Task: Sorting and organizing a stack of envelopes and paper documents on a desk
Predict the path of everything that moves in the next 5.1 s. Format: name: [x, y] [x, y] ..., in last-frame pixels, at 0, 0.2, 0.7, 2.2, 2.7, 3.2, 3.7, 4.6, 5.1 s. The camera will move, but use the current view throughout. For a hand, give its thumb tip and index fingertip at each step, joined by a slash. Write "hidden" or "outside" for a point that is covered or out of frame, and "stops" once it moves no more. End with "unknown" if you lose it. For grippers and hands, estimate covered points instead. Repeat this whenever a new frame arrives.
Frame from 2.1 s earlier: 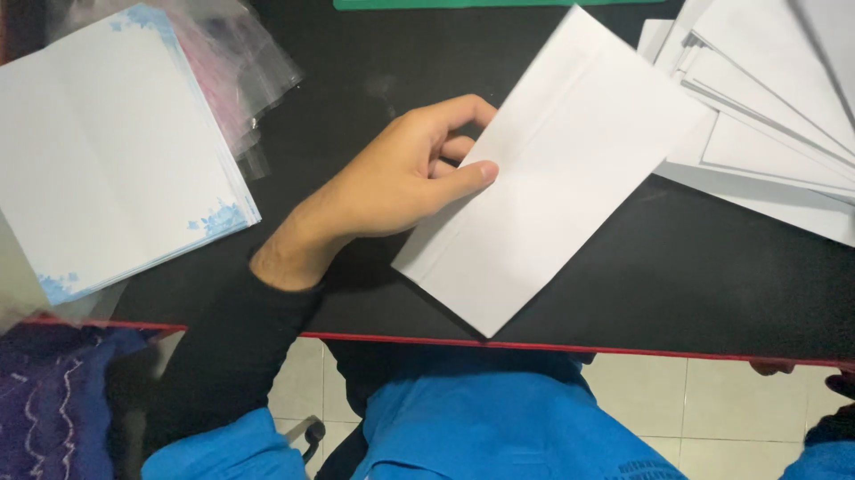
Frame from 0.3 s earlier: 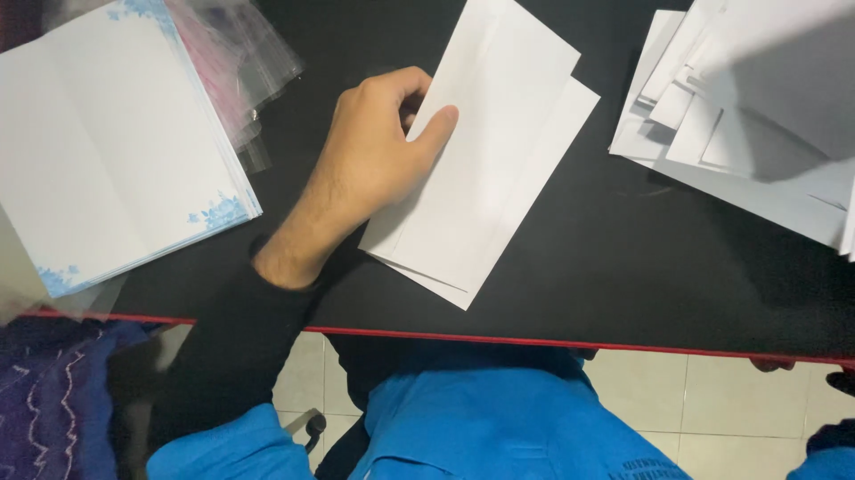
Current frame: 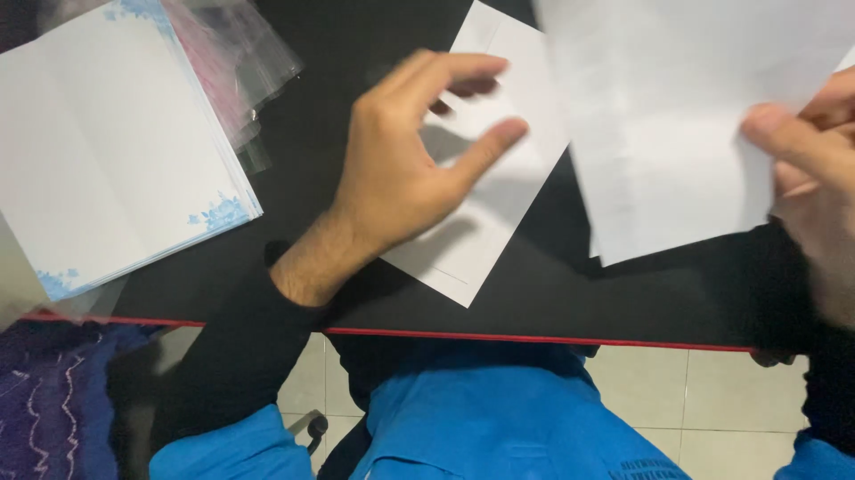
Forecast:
stack of white envelopes: [794, 103] [794, 103] [794, 103] [806, 106] outside outside [849, 125] [830, 123] [853, 148]
white envelope: [641, 120] [563, 125] [491, 167] [515, 174] stops
white envelope: [708, 107] [655, 125] [756, 165] hidden hidden hidden hidden hidden hidden
left hand: [525, 129]/[505, 70] [525, 140]/[484, 136] [474, 139]/[421, 162] [746, 58]/outside [747, 82]/outside outside [731, 76]/outside [720, 94]/outside [721, 109]/outside
right hand: [758, 120]/[789, 119] [672, 136]/[695, 142] outside/[852, 130] outside outside outside outside outside outside

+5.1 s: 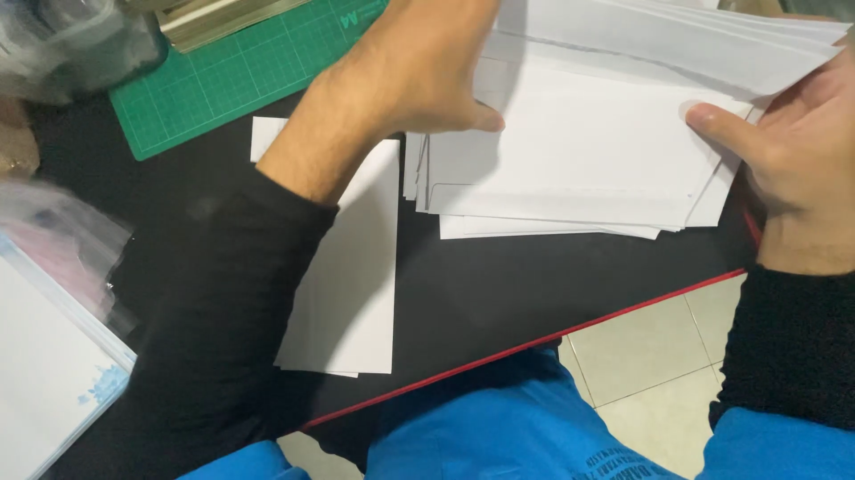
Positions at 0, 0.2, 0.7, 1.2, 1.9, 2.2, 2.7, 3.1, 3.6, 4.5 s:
stack of white envelopes: [581, 140] [584, 143] [585, 137] [587, 168] [516, 192] [354, 262] [354, 271] stops
white envelope: hidden hidden hidden [640, 6] [640, 6] [640, 6] [557, 63] [577, 60] [605, 41] [572, 82]
left hand: [497, 130]/[493, 22] [506, 133]/[503, 19] [505, 137]/[526, 2] [489, 155]/[543, 29] [436, 129]/[386, 7] [269, 220]/[241, 142] [313, 205]/[284, 89] [404, 146]/[399, 97] [371, 232]/[384, 170] [317, 280]/[344, 258]
right hand: [685, 103]/[745, 21] [690, 142]/[749, 32] [668, 161]/[754, 37] [682, 172]/[749, 80] [640, 193]/[606, 105] [477, 272]/[445, 209] [630, 83]/[684, 4] [669, 20]/[687, 19] [673, 45]/[689, 12] [482, 209]/[477, 195]

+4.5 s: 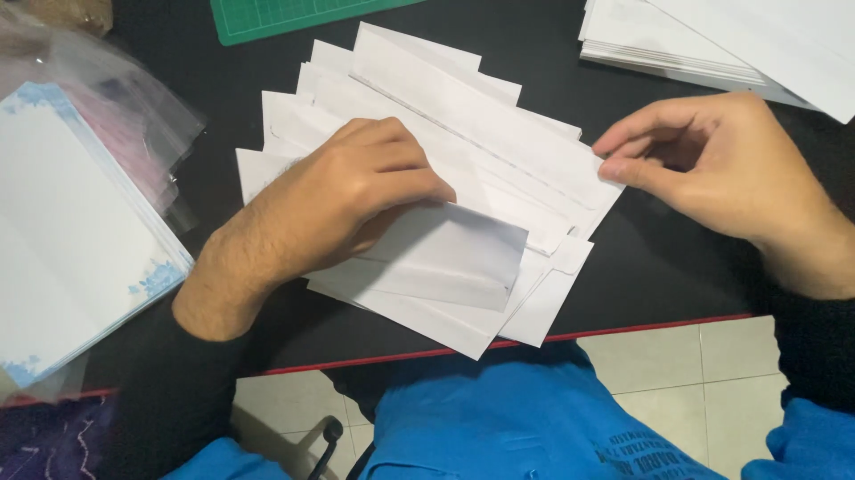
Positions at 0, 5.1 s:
white envelope: [441, 253] [369, 127]
left hand: [407, 210]/[449, 192] [342, 70]/[290, 82]
right hand: [600, 172]/[596, 155] [648, 95]/[685, 22]

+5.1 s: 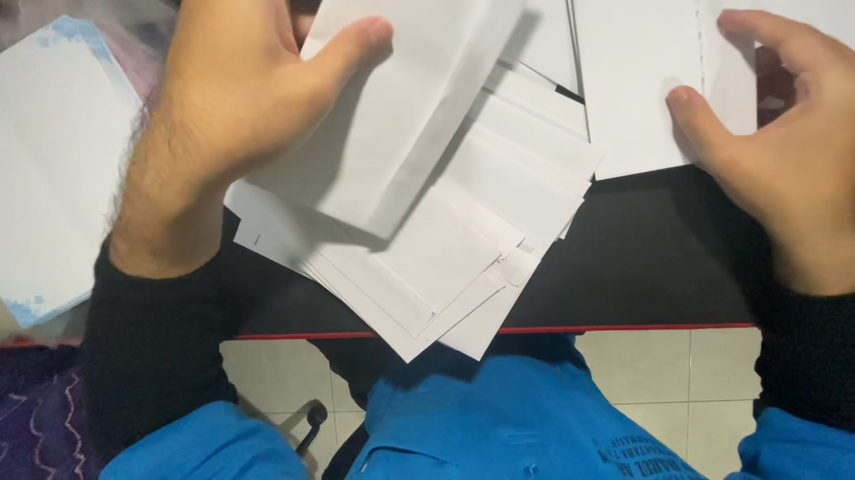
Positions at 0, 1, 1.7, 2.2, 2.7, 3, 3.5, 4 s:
stack of white envelopes: [448, 227] [448, 227] [448, 227] [448, 227] [386, 240] [367, 246] [435, 207] [389, 259]
white envelope: [394, 100] [465, 196] [466, 175] [426, 145] [426, 145] [426, 145] [416, 145] [316, 157]
white envelope: [661, 73] [662, 57] [712, 79] [651, 42] [651, 42] [651, 42] hidden hidden
left hand: [380, 30]/[328, 36] [417, 209]/[450, 118] [439, 156]/[453, 94] [364, 350]/[409, 221] [393, 313]/[294, 226] [389, 297]/[260, 231] [398, 233]/[280, 150] [292, 230]/[257, 208]
right hand: [678, 92]/[724, 21] [735, 93]/[786, 37] [801, 87]/[853, 29] [645, 150]/[636, 85] [586, 180]/[584, 113] [544, 187]/[560, 91] unknown

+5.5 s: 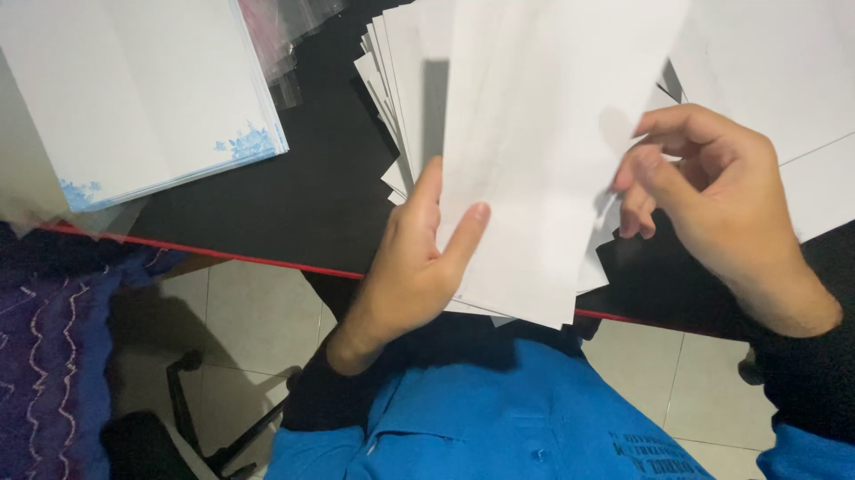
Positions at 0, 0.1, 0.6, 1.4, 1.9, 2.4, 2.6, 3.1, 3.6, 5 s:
white envelope: [548, 153] [481, 146] [339, 144] [373, 147] [389, 94] [247, 123] [254, 125] [240, 110] [269, 114] [312, 99]
white envelope: hidden hidden hidden hidden [491, 160] [341, 162] [353, 164] [339, 155] [353, 151] [395, 159]
white envelope: hidden hidden hidden hidden hidden [513, 124] [525, 104] [509, 103] [625, 82] [652, 93]
left hand: [483, 204]/[481, 160] [433, 196]/[432, 154] [305, 188]/[288, 146] [335, 193]/[323, 153] [414, 213]/[394, 155] [294, 216]/[263, 167] [315, 222]/[271, 170] [298, 192]/[238, 136] [305, 184]/[270, 134] [412, 218]/[336, 146]
right hand: [630, 161]/[616, 141] [649, 135]/[622, 123] [512, 147]/[572, 91] [754, 59]/[735, 64] [536, 178]/[526, 151] [539, 133]/[578, 121] [596, 80]/[608, 85] [549, 125]/[591, 120] [684, 42]/[694, 46] [681, 66]/[674, 92]

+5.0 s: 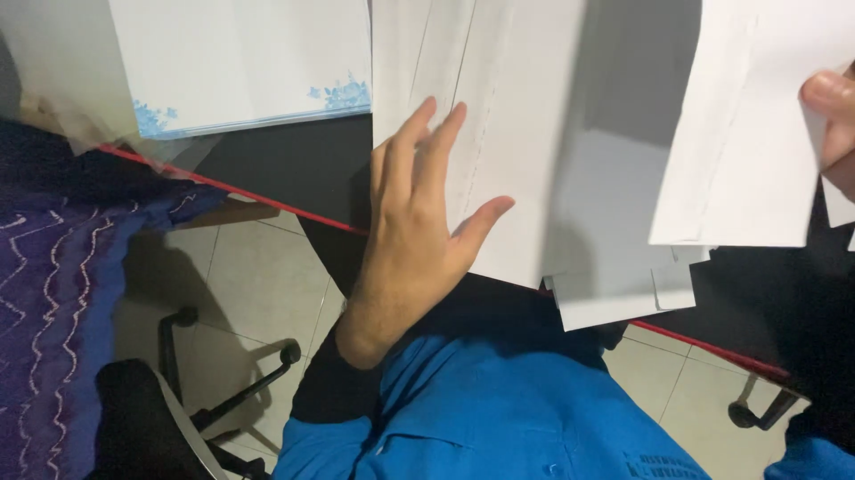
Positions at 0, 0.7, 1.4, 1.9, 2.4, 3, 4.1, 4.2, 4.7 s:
white envelope: [514, 133] [500, 174] [484, 148] [475, 124] [472, 114] [403, 133] [386, 121] [385, 122] [386, 113]
white envelope: [755, 113] [627, 132] [658, 137] [588, 137] [564, 144] [467, 125] [467, 125] [467, 125] [462, 133]
left hand: [509, 199]/[458, 109] [512, 154]/[482, 76] [465, 184]/[406, 119] [498, 196]/[440, 113] [482, 190]/[436, 98] [440, 294]/[386, 166] [412, 252]/[364, 167] [412, 253]/[362, 168] [420, 250]/[378, 166]
right hand: [801, 89]/[779, 116] [659, 166]/[662, 109] [693, 147]/[684, 89] [620, 191]/[622, 143] [604, 183]/[611, 134] [549, 194]/[548, 96] [546, 174]/[536, 119] [557, 180]/[547, 108] [526, 196]/[508, 118]

